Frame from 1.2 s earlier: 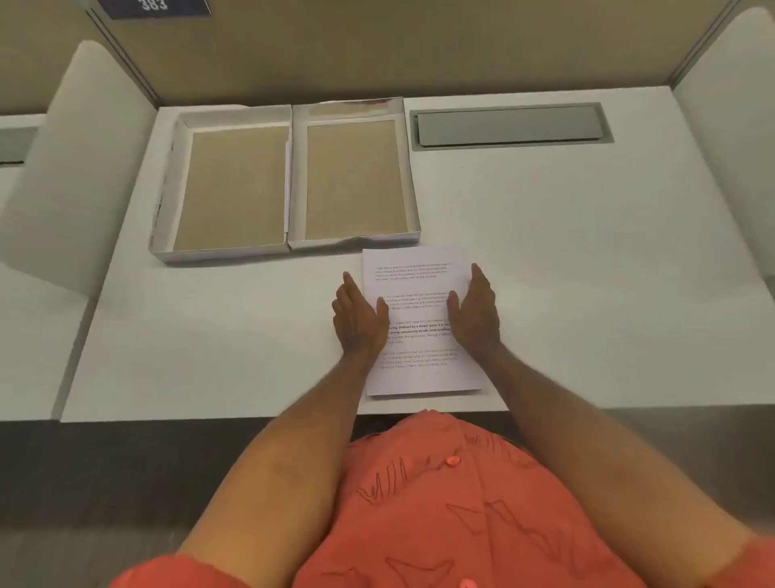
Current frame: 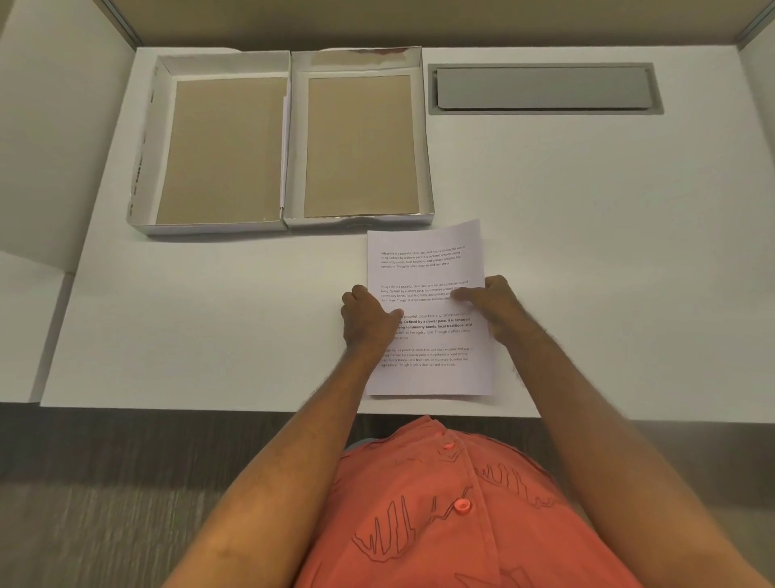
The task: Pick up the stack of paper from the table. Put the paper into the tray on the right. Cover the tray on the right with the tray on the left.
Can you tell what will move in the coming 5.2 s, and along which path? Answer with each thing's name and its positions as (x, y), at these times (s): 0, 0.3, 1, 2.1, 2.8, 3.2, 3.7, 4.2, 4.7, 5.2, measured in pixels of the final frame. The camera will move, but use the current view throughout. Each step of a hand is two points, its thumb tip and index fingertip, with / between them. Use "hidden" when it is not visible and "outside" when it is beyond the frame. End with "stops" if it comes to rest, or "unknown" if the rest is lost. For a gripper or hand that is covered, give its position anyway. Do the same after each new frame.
stack of printed paper: (427, 309) (430, 309) (442, 265) (460, 274) (347, 51) (342, 94) (336, 97) (327, 91) (298, 91) (298, 91)
left hand: (400, 311)/(364, 295) (400, 310)/(365, 295) (385, 271)/(383, 248) (404, 295)/(402, 265) (320, 140)/(315, 122) (323, 160)/(326, 154) (326, 173)/(305, 157) (323, 173)/(319, 139) (224, 210)/(178, 213) (213, 218)/(185, 216)
right hand: (449, 295)/(466, 291) (465, 300)/(466, 296) (489, 267)/(491, 248) (496, 295)/(491, 262) (427, 139)/(432, 112) (405, 161)/(408, 148) (401, 169)/(410, 141) (390, 161)/(396, 141) (295, 191)/(295, 171) (284, 212)/(285, 187)

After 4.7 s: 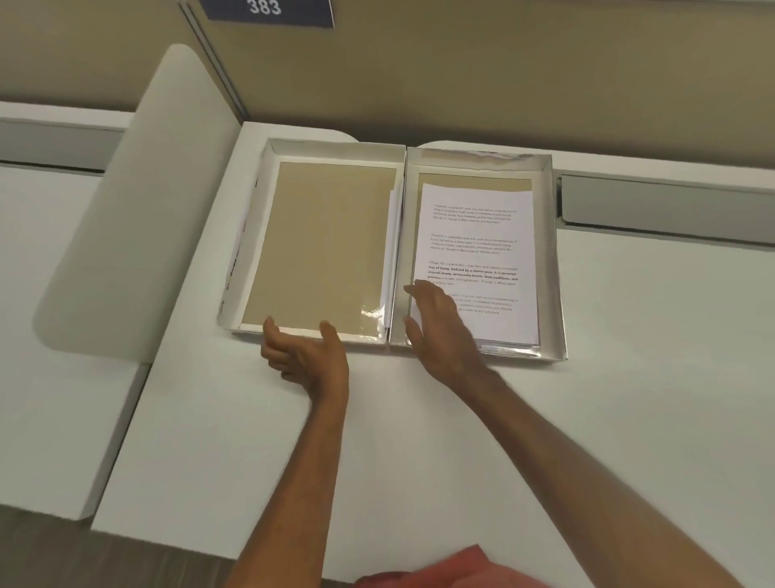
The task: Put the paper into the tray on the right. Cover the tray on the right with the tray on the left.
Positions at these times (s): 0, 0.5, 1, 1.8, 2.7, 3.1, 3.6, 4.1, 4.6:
white cardboard tray lid with floral print: (321, 245) (318, 244) (363, 190) (469, 243) (481, 247) stops
left hand: (324, 328)/(274, 326) (312, 339)/(279, 328) (393, 332)/(363, 310) (418, 333)/(383, 310) (396, 332)/(395, 306) (393, 333)/(393, 306) (395, 331)/(388, 307) (394, 331)/(389, 307) (388, 328)/(387, 304)
right hand: (409, 321)/(408, 294) (391, 339)/(392, 307) (432, 329)/(427, 311) (571, 315)/(558, 309) (580, 325)/(574, 314) (578, 329)/(573, 319) (572, 327)/(564, 330) (563, 335)/(552, 339) (560, 336)/(555, 362)

